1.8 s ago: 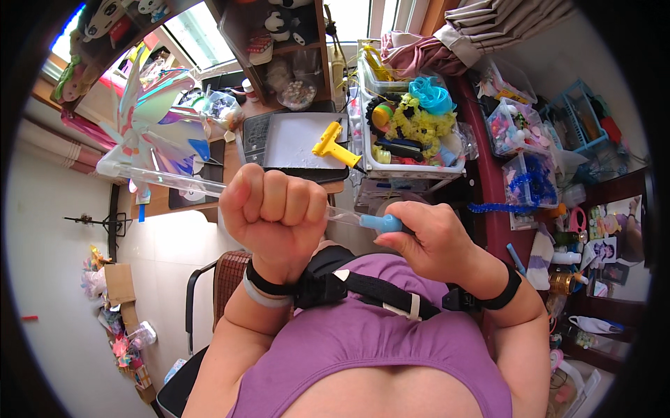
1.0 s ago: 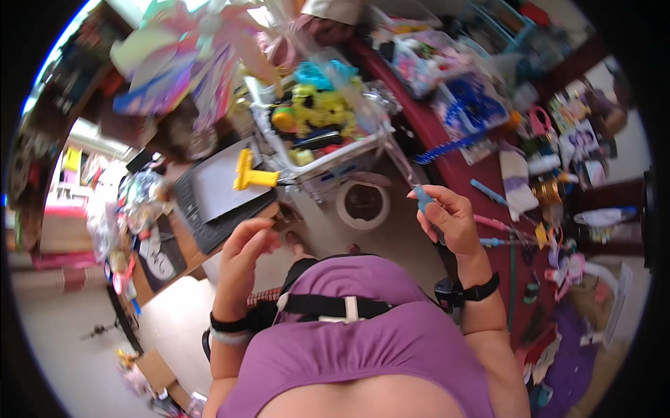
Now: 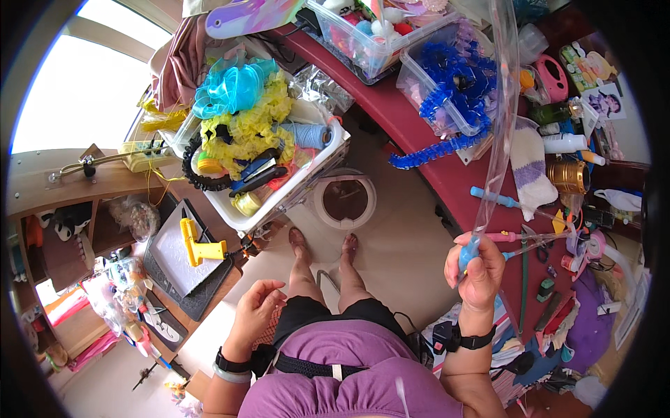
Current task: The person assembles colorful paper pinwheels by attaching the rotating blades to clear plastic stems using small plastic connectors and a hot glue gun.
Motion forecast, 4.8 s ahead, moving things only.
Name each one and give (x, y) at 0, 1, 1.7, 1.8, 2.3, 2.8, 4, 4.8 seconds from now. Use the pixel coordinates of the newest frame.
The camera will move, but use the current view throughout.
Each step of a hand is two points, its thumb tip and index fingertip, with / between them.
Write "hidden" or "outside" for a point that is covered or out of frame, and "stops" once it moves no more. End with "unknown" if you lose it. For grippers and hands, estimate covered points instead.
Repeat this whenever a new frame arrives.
iridescent pinwheel on blue-handled stem: (256, 16) (189, 8) (136, 199) (232, 215) hidden outside outside outside
left hand: (278, 293)/(282, 287) (271, 290)/(274, 282) (315, 269)/(323, 251) (365, 271)/(374, 253) (487, 311)/(490, 305) (515, 360)/(514, 359) (491, 389)/(490, 385) (465, 396)/(463, 392)
right hand: (479, 266)/(457, 241) (436, 259)/(417, 230) (391, 316)/(400, 290) (426, 325)/(434, 302) (537, 383)/(545, 374) outside outside outside

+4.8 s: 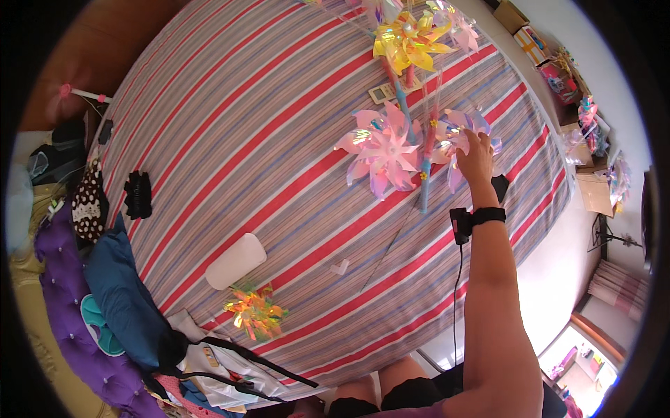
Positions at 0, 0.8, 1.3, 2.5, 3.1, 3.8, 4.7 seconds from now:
pink and lilac pinwheel head: (464, 141) (311, 413) outside hidden hidden outside outside
left hand: (302, 417)/(304, 413) outside/(285, 406) outside outside outside outside outside
right hand: (461, 144)/(467, 128) (323, 401)/(319, 400) outside unknown

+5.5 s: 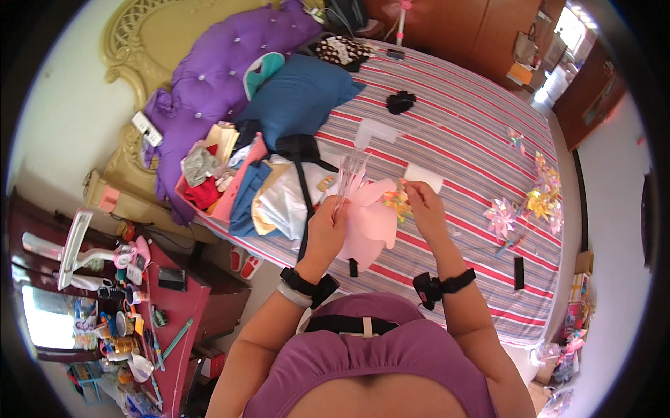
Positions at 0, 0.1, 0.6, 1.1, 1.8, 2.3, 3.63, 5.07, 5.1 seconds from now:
pink and lilac pinwheel head: (364, 217) (384, 216) (421, 219) (403, 210) (328, 200) (318, 198) (336, 202) (353, 207) (353, 207)
clear stem with pink handle: (348, 186) (380, 185) (435, 198) (425, 199) (365, 244) (361, 257) (383, 254) stops
left hand: (342, 208)/(343, 202) (366, 210)/(367, 200) (397, 221)/(398, 205) (391, 230)/(383, 200) (335, 215)/(346, 218) (329, 221)/(343, 219) (349, 220)/(358, 219) (365, 224)/(371, 219) (365, 224)/(371, 218)
right hand: (406, 195)/(402, 189) (420, 203)/(415, 191) (472, 170)/(455, 161) (481, 163)/(467, 158) (376, 236)/(379, 250) (371, 241)/(374, 258) (386, 240)/(382, 249) (384, 246)/(381, 249) (385, 246)/(382, 249)

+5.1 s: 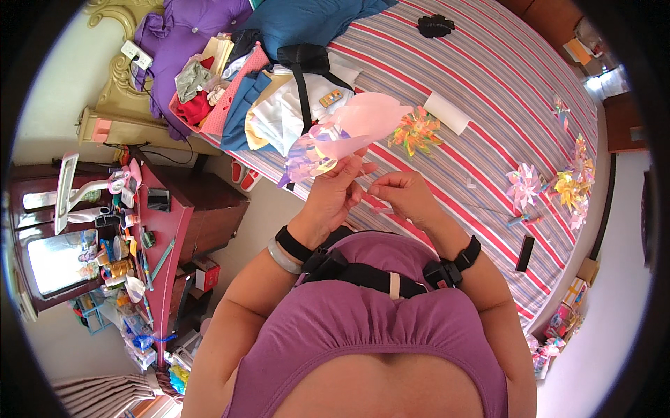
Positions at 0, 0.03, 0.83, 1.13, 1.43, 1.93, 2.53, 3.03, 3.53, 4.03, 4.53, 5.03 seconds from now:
clear stem with pink handle: (374, 201) (374, 201) (377, 194) (376, 193) (376, 192) (377, 194) (385, 194) (382, 195) (379, 190) (382, 198) (384, 191) (387, 189)
left hand: (354, 159)/(365, 153) (354, 159)/(365, 152) (368, 170)/(377, 166) (361, 165)/(369, 160) (361, 165)/(370, 159) (362, 166)/(372, 162) (363, 158)/(369, 152) (364, 158)/(369, 152) (373, 167)/(380, 161) (369, 165)/(374, 160) (372, 165)/(379, 160) (378, 166)/(384, 161)
right hand: (375, 190)/(371, 192) (376, 190)/(372, 193) (378, 186)/(373, 193) (379, 182)/(376, 184) (378, 178)/(375, 179) (385, 183)/(380, 176) (391, 170)/(386, 174) (386, 175)/(381, 179) (385, 176)/(383, 179) (396, 182)/(391, 183) (393, 184)/(387, 184) (394, 178)/(394, 180)

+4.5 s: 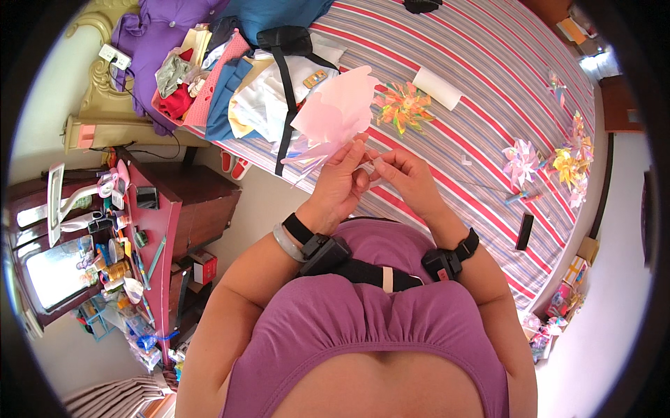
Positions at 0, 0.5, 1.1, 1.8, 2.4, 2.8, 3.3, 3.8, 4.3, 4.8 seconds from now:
pink and lilac pinwheel head: (331, 120) (335, 121) (337, 124) (342, 123) (352, 120) (357, 111) (389, 159) (395, 177) (403, 170) (407, 167)
clear stem with pink handle: (371, 171) (374, 169) (372, 168) (374, 165) (377, 162) (369, 164) (357, 194) (360, 203) (364, 184) (354, 174)
left hand: (356, 144)/(365, 139) (363, 144)/(370, 139) (366, 146)/(375, 142) (364, 148)/(379, 147) (369, 146)/(382, 147) (363, 144)/(375, 146) (366, 181)/(377, 187) (377, 183)/(387, 190) (360, 147)/(369, 154) (338, 122)/(357, 132)
right hand: (380, 163)/(374, 164) (381, 157)/(381, 159) (379, 147)/(377, 147) (389, 135)/(382, 123) (387, 137)/(397, 119) (453, 128)/(439, 124) (523, 134)/(510, 128) (427, 158)/(415, 145) (418, 147)/(406, 135) (435, 147)/(429, 123)

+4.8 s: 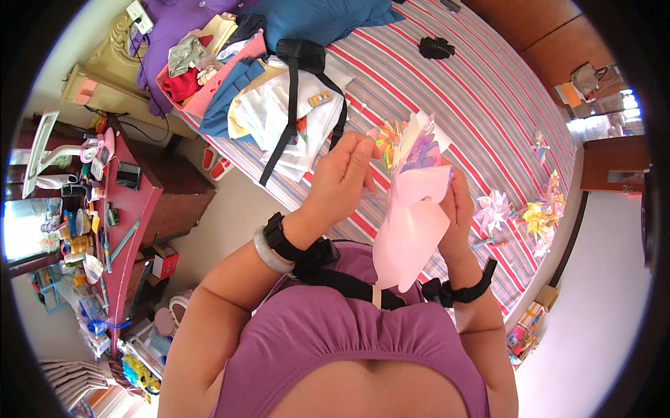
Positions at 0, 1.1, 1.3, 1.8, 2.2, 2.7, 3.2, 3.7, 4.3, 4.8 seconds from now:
pink and lilac pinwheel head: (414, 196) (390, 206) (374, 208) (352, 163) (336, 133) (369, 140) (364, 178) (378, 124) (419, 146) (374, 127)
clear stem with pink handle: (368, 194) (358, 188) (347, 177) (318, 147) (292, 122) hidden hidden hidden hidden hidden
left hand: (367, 144)/(377, 158) (365, 146)/(377, 152) (343, 152)/(354, 142) (301, 129)/(312, 97) (286, 80)/(306, 71) (339, 71)/(363, 65) (308, 96)/(335, 67) (341, 65)/(362, 39) (394, 91)/(397, 67) (375, 99)/(359, 56)
right hand: (439, 184)/(436, 162) (413, 221)/(406, 202) (396, 219)/(391, 215) (372, 147)/(361, 158) (367, 161)/(382, 108) (385, 196)/(399, 157) (379, 192)/(375, 176) (393, 186)/(402, 159) (443, 199)/(457, 184) (427, 140)/(407, 133)

